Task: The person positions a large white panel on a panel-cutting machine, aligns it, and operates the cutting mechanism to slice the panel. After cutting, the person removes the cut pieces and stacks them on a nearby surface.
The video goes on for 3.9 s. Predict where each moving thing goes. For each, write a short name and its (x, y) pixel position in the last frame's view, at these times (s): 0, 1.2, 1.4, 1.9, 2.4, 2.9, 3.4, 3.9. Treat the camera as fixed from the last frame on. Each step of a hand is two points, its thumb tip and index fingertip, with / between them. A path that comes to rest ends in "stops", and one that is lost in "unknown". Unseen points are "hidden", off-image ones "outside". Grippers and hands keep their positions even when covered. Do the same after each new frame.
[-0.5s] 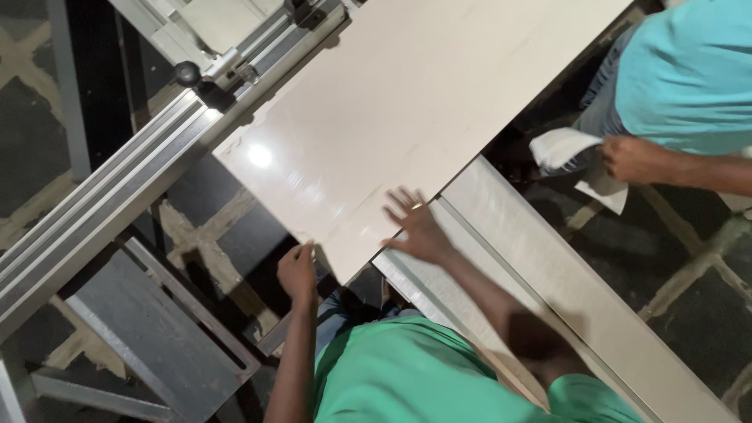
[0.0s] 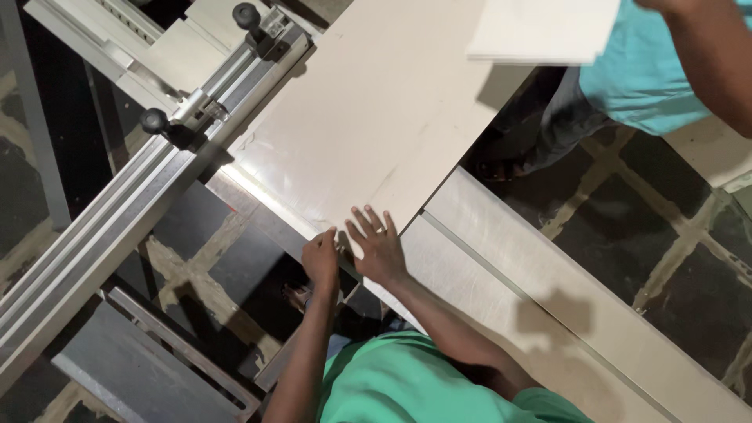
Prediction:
large white panel: (376, 100) (413, 79) (416, 73) (422, 63) (440, 111) (428, 184) (414, 186) (507, 179)
metal sliding saw table with fence: (329, 258) (329, 258) (329, 258) (305, 241) (306, 242) (303, 244) (301, 252) (306, 243)
left hand: (333, 226)/(335, 232) (303, 242)/(297, 236) (290, 309)/(274, 303) (298, 323)/(288, 328) (299, 323)/(287, 327) (284, 330)/(281, 348) stops
right hand: (353, 251)/(350, 219) (376, 195)/(374, 174) (374, 193)/(373, 171) (374, 194)/(373, 174) (376, 196)/(375, 173) (377, 198)/(375, 175) (376, 196)/(373, 173) (372, 208)/(369, 185)

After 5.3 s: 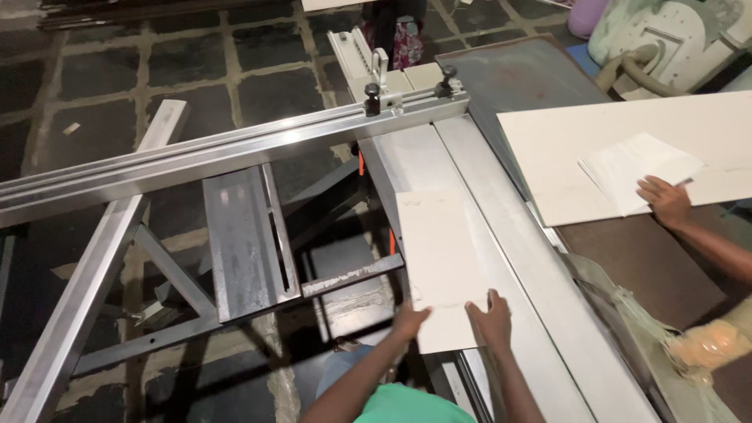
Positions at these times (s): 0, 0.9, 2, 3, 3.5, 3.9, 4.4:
large white panel: (635, 159) (635, 159) (635, 159) (635, 159) (635, 159) (425, 137) (368, 167)
small white panel piece: (444, 270) (443, 356) outside hidden hidden hidden hidden
metal sliding saw table with fence: (394, 217) (394, 217) (394, 217) (452, 284) (432, 241) (394, 224) (394, 224)
left hand: (435, 308)/(430, 302) (400, 407)/(414, 374) (398, 321)/(400, 315) outside (339, 302)/(343, 302) (347, 248)/(349, 254) (271, 302)/(278, 302)
right hand: (473, 306)/(494, 297) outside outside outside (500, 386)/(513, 373) (454, 224)/(461, 196) (408, 265)/(402, 229)

